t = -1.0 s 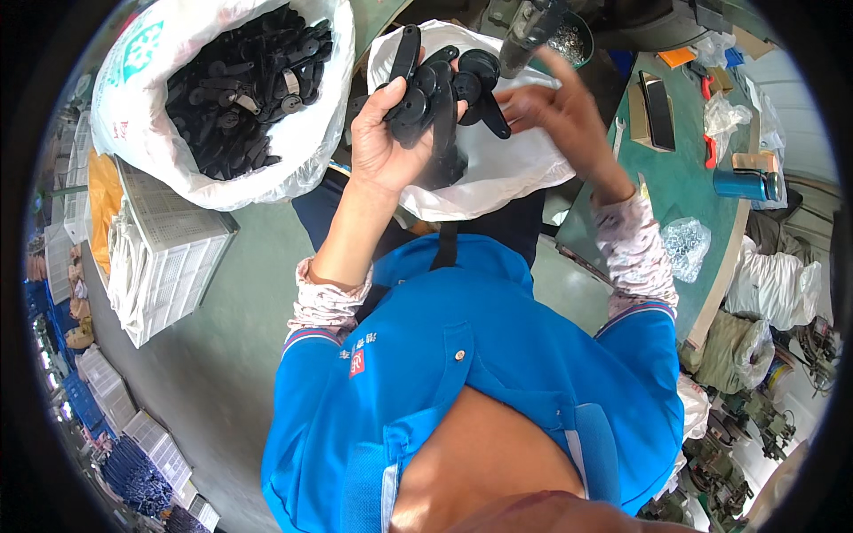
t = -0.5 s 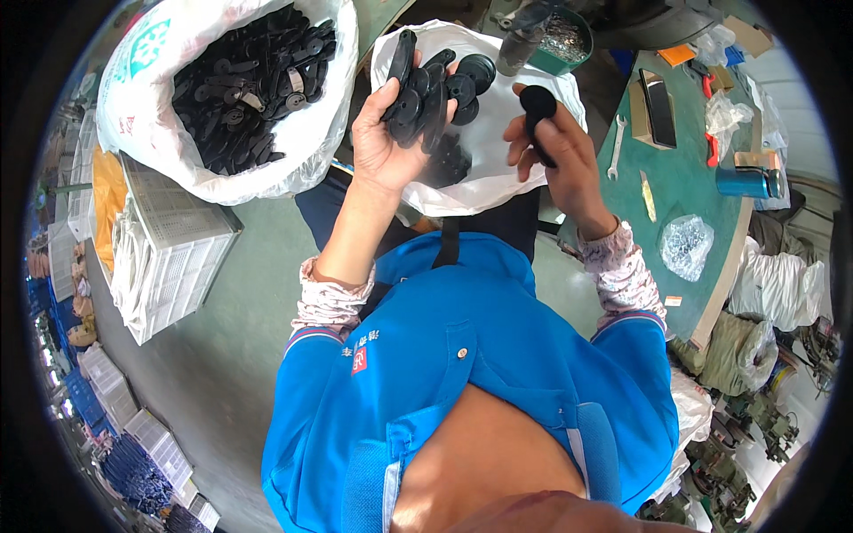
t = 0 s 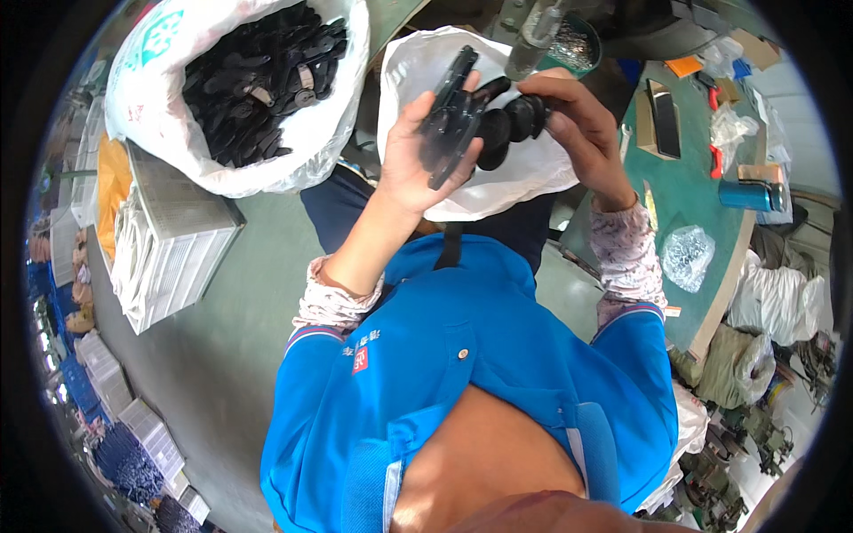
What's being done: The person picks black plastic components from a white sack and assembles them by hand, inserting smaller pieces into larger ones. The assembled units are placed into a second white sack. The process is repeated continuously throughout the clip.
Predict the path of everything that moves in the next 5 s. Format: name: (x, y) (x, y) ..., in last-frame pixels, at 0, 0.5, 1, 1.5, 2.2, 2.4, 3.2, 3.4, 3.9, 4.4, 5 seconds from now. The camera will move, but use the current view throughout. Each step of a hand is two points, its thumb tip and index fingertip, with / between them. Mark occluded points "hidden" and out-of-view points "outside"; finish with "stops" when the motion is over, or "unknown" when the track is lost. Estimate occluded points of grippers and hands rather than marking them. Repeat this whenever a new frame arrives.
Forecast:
bunch of black plastic parts: (460, 120) (472, 127) (448, 98) (455, 91) (465, 105) (457, 99) (464, 92) (464, 97) (483, 121) (468, 115) (461, 106)
black plastic lever with round head: (536, 115) (602, 89) (602, 40) (579, 71) (540, 127) (549, 112) (588, 37) (577, 39) (551, 103) (521, 172) (563, 89)
left hand: (425, 93)/(477, 76) (425, 97)/(485, 76) (412, 81)/(440, 56) (450, 80)/(454, 53) (428, 75)/(480, 70) (418, 74)/(469, 62) (457, 77)/(476, 59) (466, 86)/(475, 65) (468, 77)/(500, 91) (447, 76)/(482, 86) (440, 72)/(473, 75)
right hand: (551, 122)/(530, 91) (608, 90)/(593, 73) outside (507, 106)/(523, 71) (534, 131)/(524, 92) (554, 120)/(548, 91) outside (569, 48)/(555, 33) (543, 104)/(518, 76) (534, 181)/(509, 161) (564, 87)/(558, 71)

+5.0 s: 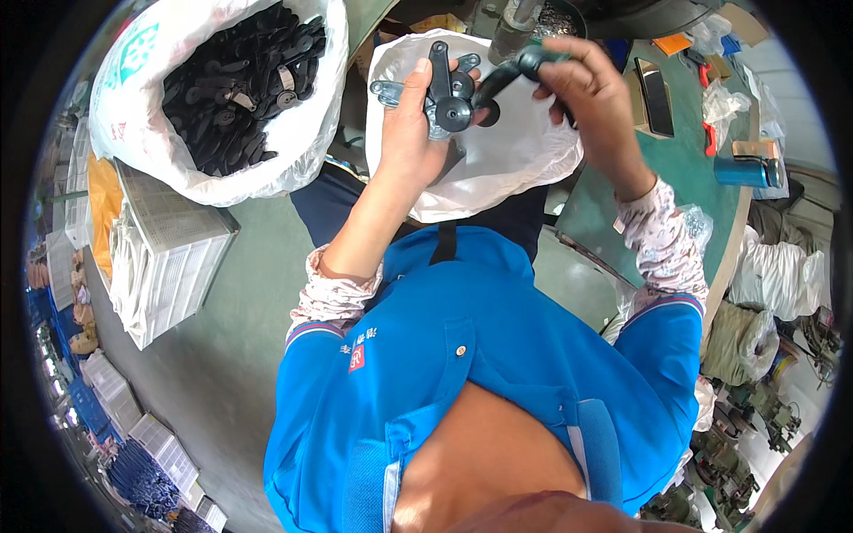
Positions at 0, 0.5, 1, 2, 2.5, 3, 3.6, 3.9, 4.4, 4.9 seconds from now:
bunch of black plastic parts: (443, 96) (437, 85) (445, 83) (428, 70) (433, 71) (433, 68) (442, 74) (435, 52) (455, 64) hidden
black plastic lever with round head: (546, 72) (559, 15) (532, 83) (488, 97) (561, 45) (557, 23) (512, 109) (511, 102) (565, 21) (535, 148)
plain white sack: (480, 131) (480, 131) (480, 131) (480, 131) (480, 131) (480, 131) (480, 131) (480, 131) (480, 131) (457, 111)
left hand: (419, 63)/(453, 64) (410, 55)/(437, 54) (423, 53)/(449, 53) (424, 50)/(431, 29) (427, 47)/(438, 26) (405, 36)/(439, 26) (411, 47)/(436, 24) (427, 59)/(421, 24) (456, 77)/(451, 52) (446, 149)/(437, 115)
right hand: (547, 70)/(541, 53) outside (529, 95)/(532, 83) (497, 85)/(482, 63) (564, 25)/(552, 7) outside (530, 86)/(509, 68) (510, 86)/(500, 59) outside (533, 168)/(531, 134)

